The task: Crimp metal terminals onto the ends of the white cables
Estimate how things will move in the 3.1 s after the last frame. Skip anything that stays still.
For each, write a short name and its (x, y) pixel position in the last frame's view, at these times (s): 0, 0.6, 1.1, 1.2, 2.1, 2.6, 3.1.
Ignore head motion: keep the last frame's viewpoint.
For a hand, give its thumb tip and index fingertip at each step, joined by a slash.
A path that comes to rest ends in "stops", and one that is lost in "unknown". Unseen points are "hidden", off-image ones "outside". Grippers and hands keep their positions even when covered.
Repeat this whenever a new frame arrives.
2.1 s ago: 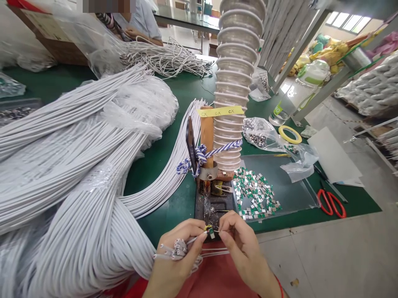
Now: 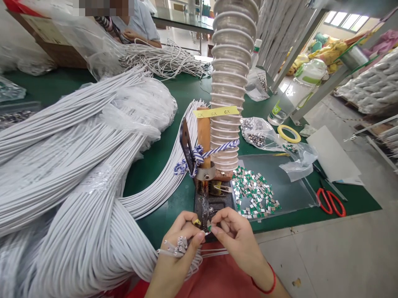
bunch of white cables: (180, 247) (182, 247) (178, 242) (177, 241) (175, 255) (183, 283) (179, 247)
small green and metal connector: (211, 228) (211, 226) (207, 226) (207, 226) (204, 234) (215, 254) (207, 226)
left hand: (202, 230)/(203, 250) (205, 232)/(211, 238) (200, 228)/(203, 239) (200, 227)/(203, 237) (201, 239)/(205, 252) (210, 261)/(214, 276) (201, 228)/(206, 244)
right hand: (213, 230)/(211, 227) (212, 231)/(207, 224) (215, 224)/(216, 231) (213, 225)/(213, 232) (216, 241)/(218, 244) (220, 261)/(221, 262) (221, 227)/(222, 238)

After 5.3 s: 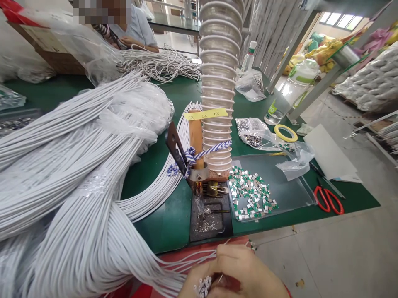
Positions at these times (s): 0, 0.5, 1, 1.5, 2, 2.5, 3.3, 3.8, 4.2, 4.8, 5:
bunch of white cables: (204, 286) (194, 286) (178, 271) (176, 249) (176, 258) (178, 258) (176, 255) (176, 253) (175, 250) (174, 248) (173, 248)
small green and metal connector: hidden hidden hidden hidden hidden (249, 205) (207, 236) (207, 235) (207, 234) (205, 229) (205, 229)
right hand: (203, 294)/(205, 289) (209, 271)/(216, 281) (209, 259)/(207, 268) (211, 245)/(206, 254) (238, 226)/(232, 231) (253, 206)/(252, 212) (212, 239)/(209, 239) (210, 240)/(207, 237) (214, 242)/(215, 230) (210, 228)/(211, 236) (209, 229)/(210, 237)

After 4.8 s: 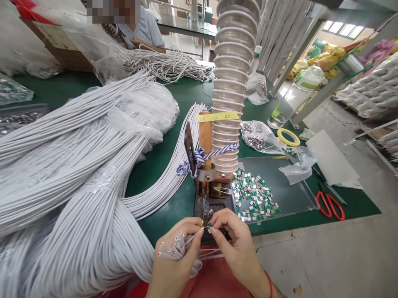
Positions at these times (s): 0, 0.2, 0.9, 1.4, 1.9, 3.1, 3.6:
left hand: (199, 230)/(205, 239) (199, 229)/(205, 238) (199, 231)/(204, 240) (203, 234)/(207, 241) (203, 232)/(201, 253) (205, 237)/(209, 248) (201, 232)/(203, 244)
right hand: (214, 229)/(214, 236) (213, 229)/(214, 237) (214, 232)/(216, 237) (212, 226)/(210, 234) (211, 232)/(203, 229) (213, 237)/(205, 230) (219, 232)/(223, 237)

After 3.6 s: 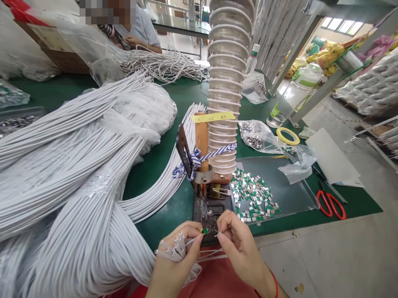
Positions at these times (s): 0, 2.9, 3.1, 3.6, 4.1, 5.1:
bunch of white cables: (178, 249) (185, 279) (181, 262) (179, 255) stops
left hand: (200, 235)/(202, 247) (214, 261)/(214, 269) (208, 247)/(208, 263) (205, 240)/(206, 256) (203, 246)/(209, 248) (202, 242)/(208, 243)
right hand: (218, 234)/(222, 239) (212, 260)/(217, 271) (209, 249)/(210, 257) (212, 242)/(207, 251) (217, 245)/(212, 255) (215, 240)/(211, 251)

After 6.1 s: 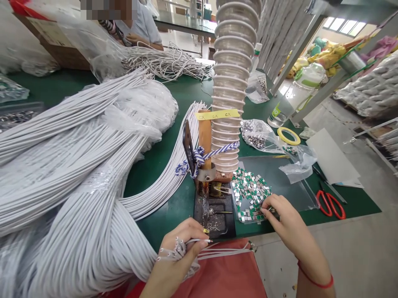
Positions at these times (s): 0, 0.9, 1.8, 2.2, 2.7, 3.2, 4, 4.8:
bunch of white cables: (178, 250) (179, 247) (175, 242) (174, 244) (175, 242) (177, 245) (180, 245) (180, 247)
small green and metal connector: (262, 210) (210, 231) (208, 228) (208, 228) (209, 229) (209, 227) (211, 229) (208, 228)
left hand: (204, 237)/(209, 245) (202, 233)/(204, 243) (200, 228)/(202, 237) (200, 228)/(202, 236) (200, 229)/(201, 238) (202, 231)/(205, 239) (203, 232)/(204, 248) (203, 232)/(206, 245)
right hand: (265, 208)/(265, 215) (214, 234)/(212, 238) (214, 226)/(214, 232) (213, 227)/(214, 234) (212, 231)/(216, 234) (212, 225)/(211, 234) (210, 233)/(206, 227) (217, 230)/(224, 228)

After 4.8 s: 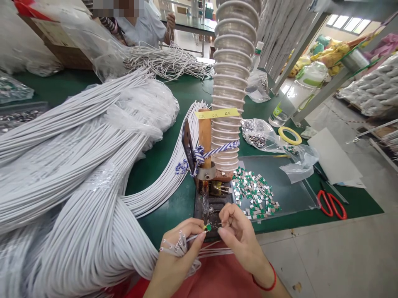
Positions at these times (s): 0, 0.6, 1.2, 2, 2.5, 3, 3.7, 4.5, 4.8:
bunch of white cables: (180, 245) (176, 240) (174, 249) (180, 265) (183, 274) (180, 280) (178, 244) (179, 248) (179, 248)
right hand: (217, 228)/(224, 226) (213, 224)/(212, 229) (215, 229)/(216, 234) (226, 262)/(234, 271) (208, 276)/(208, 285) (216, 252)/(216, 266) (210, 235)/(209, 244) (217, 241)/(208, 244) (217, 238)/(208, 242)

